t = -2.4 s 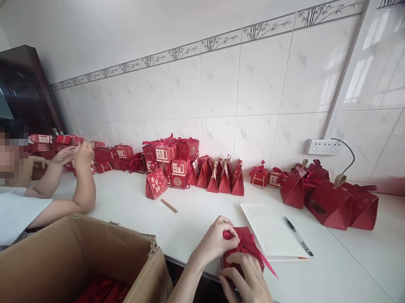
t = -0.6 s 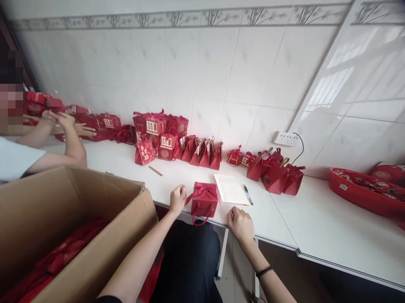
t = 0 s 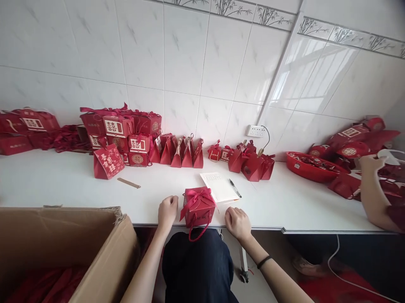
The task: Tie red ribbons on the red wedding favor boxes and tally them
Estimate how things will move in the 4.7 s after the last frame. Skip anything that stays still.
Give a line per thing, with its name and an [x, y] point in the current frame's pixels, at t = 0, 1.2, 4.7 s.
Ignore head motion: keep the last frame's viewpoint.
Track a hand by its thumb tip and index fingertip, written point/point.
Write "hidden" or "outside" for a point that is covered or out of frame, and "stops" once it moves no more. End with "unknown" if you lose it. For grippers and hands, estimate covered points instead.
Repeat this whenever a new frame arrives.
left hand: [176, 198]/[172, 206] [181, 201]/[177, 210] [180, 185]/[177, 198]
right hand: [230, 211]/[228, 217] [233, 213]/[231, 220] [220, 197]/[214, 209]

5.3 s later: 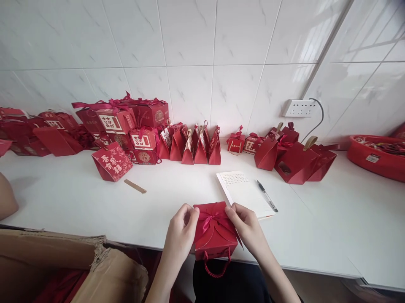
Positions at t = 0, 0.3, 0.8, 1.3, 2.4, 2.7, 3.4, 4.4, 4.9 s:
red square favor box with satin bow and rope handles: [213, 230] [213, 233] [215, 231] [214, 231] [214, 229] [214, 229] [216, 230] [218, 227] [235, 245]
left hand: [200, 206]/[192, 223] [192, 204]/[183, 221] [197, 206]/[188, 222] [200, 208]/[193, 225] [197, 211]/[196, 216] [197, 210]/[196, 217] [196, 211]/[194, 213] [205, 212]/[201, 218] [237, 283]/[259, 301]
right hand: [226, 205]/[235, 222] [255, 210]/[271, 195] [231, 207]/[238, 224] [226, 207]/[232, 221] [231, 214]/[231, 226] [231, 214]/[231, 226] [234, 213]/[235, 228] [228, 256]/[235, 203] [243, 260]/[278, 216]

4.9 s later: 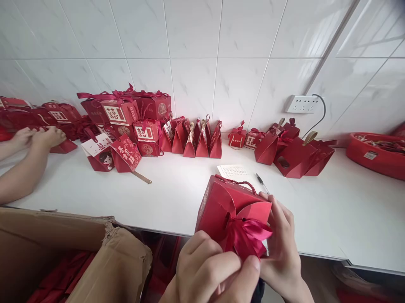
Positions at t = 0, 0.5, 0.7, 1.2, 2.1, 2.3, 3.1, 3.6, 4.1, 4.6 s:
red square favor box with satin bow and rope handles: [234, 221] [242, 223] [252, 195] [215, 136] [206, 190] [224, 210] [251, 212] [252, 214] [250, 215] [248, 214]
left hand: [235, 251]/[253, 263] [233, 253]/[247, 246] [238, 224]/[221, 160] [201, 111]/[214, 137] [190, 229]/[179, 156] [203, 260]/[204, 167] [272, 268]/[280, 272] [271, 270]/[282, 276] [261, 261]/[270, 266] [258, 256]/[267, 264]
right hand: [240, 238]/[274, 198] [247, 249]/[285, 198] [263, 224]/[271, 166] [258, 172]/[244, 166] [233, 236]/[244, 175] [235, 239]/[252, 172] [252, 230]/[293, 188] [249, 236]/[298, 190] [248, 235]/[294, 189] [252, 229]/[294, 190]

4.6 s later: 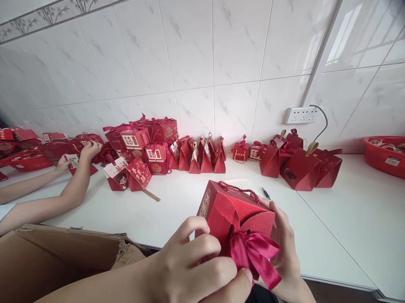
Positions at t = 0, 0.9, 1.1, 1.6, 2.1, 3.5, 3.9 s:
red square favor box with satin bow and rope handles: [236, 229] [240, 227] [226, 221] [189, 217] [198, 225] [211, 237] [216, 237]
left hand: [239, 266]/[248, 274] [236, 263]/[245, 245] [219, 263]/[219, 182] [169, 249]/[168, 178] [187, 236]/[188, 233] [189, 258]/[198, 262] [193, 272]/[215, 289]
right hand: [245, 245]/[275, 206] [240, 256]/[273, 203] [234, 251]/[249, 190] [199, 230]/[210, 185] [206, 256]/[233, 198] [211, 290]/[252, 214] [211, 282]/[255, 215]

